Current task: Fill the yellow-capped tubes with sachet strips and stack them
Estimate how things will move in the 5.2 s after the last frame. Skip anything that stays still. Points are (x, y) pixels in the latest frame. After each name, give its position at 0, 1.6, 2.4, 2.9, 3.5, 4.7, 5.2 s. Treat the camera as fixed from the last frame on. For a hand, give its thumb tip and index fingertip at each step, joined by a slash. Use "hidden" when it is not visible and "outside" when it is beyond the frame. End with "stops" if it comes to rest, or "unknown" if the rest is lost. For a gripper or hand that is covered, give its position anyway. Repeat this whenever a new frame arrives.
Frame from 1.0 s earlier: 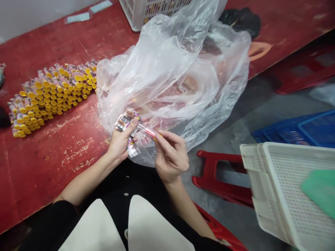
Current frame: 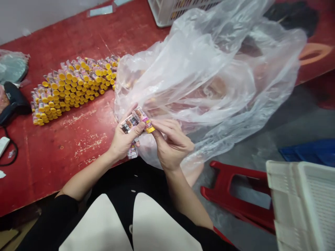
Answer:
bunch of printed sachet strips: (130, 131) (133, 119) (157, 127) (151, 123) (147, 122) (148, 126) (151, 128)
yellow-capped clear tube: hidden hidden (181, 125) (180, 124) (183, 128) (181, 140) (182, 139)
left hand: (149, 123)/(141, 108) (151, 107)/(143, 108) (180, 119)/(165, 120) (173, 116)/(161, 118) (165, 113)/(154, 116) (166, 116)/(157, 121) (173, 121)/(163, 124)
right hand: (151, 128)/(150, 124) (181, 79)/(183, 81) (176, 129)/(170, 124) (175, 131)/(174, 124) (180, 134)/(182, 125) (184, 145)/(185, 136) (179, 147)/(189, 135)

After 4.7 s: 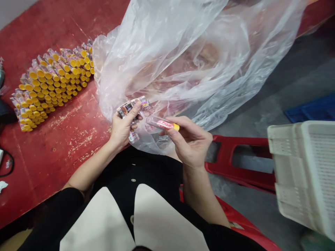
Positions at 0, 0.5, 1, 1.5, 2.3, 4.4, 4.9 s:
bunch of printed sachet strips: (129, 115) (130, 118) (130, 122) (129, 125) (109, 122) (111, 113) (121, 111)
yellow-capped clear tube: (163, 124) (164, 122) (157, 125) (149, 120) (121, 109) hidden hidden
left hand: (144, 102)/(138, 108) (150, 105)/(144, 110) (149, 110)/(142, 115) (153, 119)/(145, 123) (120, 104)/(125, 119) (122, 97)/(117, 107) (131, 95)/(125, 109)
right hand: (166, 129)/(166, 120) (162, 131)/(170, 117) (158, 133)/(164, 122) (160, 136)/(160, 117) (131, 114)/(127, 109) (130, 93)/(131, 92) (141, 102)/(143, 110)

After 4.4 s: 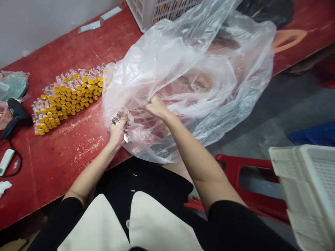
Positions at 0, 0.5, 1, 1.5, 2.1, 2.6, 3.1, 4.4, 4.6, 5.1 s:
bunch of printed sachet strips: (120, 123) (129, 121) (129, 122) (133, 124) (127, 125) (100, 110) (86, 121) (131, 114) (143, 113) (146, 112)
yellow-capped clear tube: hidden (159, 124) (154, 125) (159, 127) (143, 122) (112, 104) (95, 73) hidden hidden hidden
yellow-capped clear tube: hidden hidden hidden hidden hidden hidden hidden (158, 94) (174, 112) (171, 113)
left hand: (131, 109)/(126, 117) (139, 108)/(132, 119) (138, 105)/(135, 118) (152, 114)/(143, 119) (145, 120)/(145, 117) (108, 99)/(112, 98) (83, 105)/(92, 111) (143, 99)/(136, 105) (158, 100)/(148, 106) (162, 101)/(150, 107)
right hand: (137, 107)/(137, 106) (148, 115)/(148, 122) (156, 132)/(154, 115) (165, 137)/(163, 122) (150, 127)/(149, 123) (119, 107)/(116, 104) (97, 74)/(95, 75) (146, 97)/(150, 95) (156, 109)/(159, 112) (160, 111)/(159, 111)

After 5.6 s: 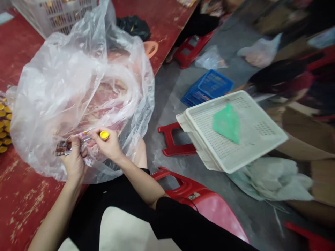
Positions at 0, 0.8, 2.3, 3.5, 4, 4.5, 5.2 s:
bunch of printed sachet strips: (69, 148) (79, 162) (12, 192) (53, 174) (61, 178) (57, 180) (53, 183)
yellow-capped clear tube: (103, 135) (112, 139) (23, 158) hidden hidden hidden hidden
yellow-capped clear tube: hidden hidden hidden hidden (94, 160) (89, 159) (81, 172)
left hand: (81, 133)/(76, 142) (82, 149)/(85, 155) outside/(28, 173) (56, 159)/(65, 157) (66, 163)/(70, 162) (60, 160)/(64, 167) (57, 166)/(67, 166)
right hand: (89, 132)/(94, 137) (115, 138)/(114, 125) (32, 156)/(31, 154) (67, 116)/(67, 110) (72, 170)/(82, 162) (73, 162)/(80, 148) (89, 175)/(73, 168)

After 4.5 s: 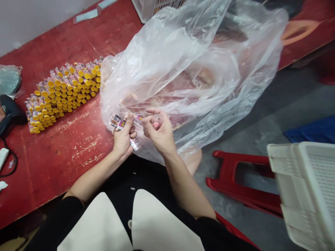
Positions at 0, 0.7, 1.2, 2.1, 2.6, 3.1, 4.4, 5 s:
bunch of printed sachet strips: (124, 128) (122, 127) (123, 131) (92, 131) (120, 126) (115, 127) (129, 129) (129, 131)
yellow-capped clear tube: (155, 123) (150, 128) (143, 126) (96, 74) hidden hidden hidden hidden
yellow-capped clear tube: hidden hidden hidden hidden hidden (152, 98) (161, 122) (156, 133)
left hand: (137, 112)/(129, 122) (137, 113)/(132, 122) (141, 122)/(139, 119) (90, 114)/(104, 115) (125, 113)/(135, 117) (119, 110)/(131, 107) (140, 109)/(135, 122) (142, 115)/(136, 122)
right hand: (144, 119)/(147, 112) (153, 135)/(151, 120) (151, 134)/(146, 124) (103, 74)/(99, 72) (149, 90)/(145, 93) (142, 103)/(142, 103) (167, 125)/(166, 115) (157, 142)/(167, 134)

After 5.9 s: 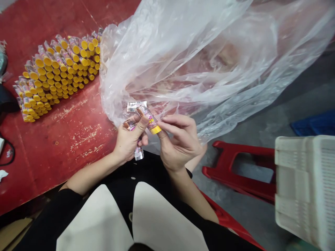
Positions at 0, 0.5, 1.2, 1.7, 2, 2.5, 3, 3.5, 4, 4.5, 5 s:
bunch of printed sachet strips: (133, 131) (125, 127) (82, 131) (127, 120) (139, 112) (117, 108) (130, 124) (126, 118) (133, 123) (134, 125) (126, 131)
yellow-capped clear tube: (150, 120) (139, 113) hidden hidden hidden hidden hidden hidden hidden hidden hidden
yellow-capped clear tube: hidden hidden hidden hidden hidden hidden (163, 95) (168, 92) (172, 126) (156, 128) (140, 123)
three yellow-capped clear tubes: hidden hidden hidden hidden hidden (139, 93) (156, 90) stops
single printed sachet strip: (136, 106) (132, 105) (122, 105) (133, 104) hidden hidden hidden hidden hidden hidden hidden
left hand: (151, 112)/(149, 122) (136, 106)/(141, 117) (86, 112)/(90, 112) (132, 100)/(134, 110) (143, 95)/(141, 103) (123, 98)/(122, 102) (144, 114)/(136, 114) (130, 102)/(126, 111) (143, 107)/(136, 119) (148, 115)/(141, 110) (143, 126)/(137, 109)
right hand: (158, 127)/(157, 122) (150, 119)/(147, 115) (120, 62)/(117, 65) (140, 109)/(135, 109) (144, 80)/(138, 81) (138, 99)/(135, 98) (144, 113)/(147, 120) (156, 94)/(160, 87) (164, 128)/(163, 115) (165, 138)/(163, 119) (151, 127)/(148, 120)

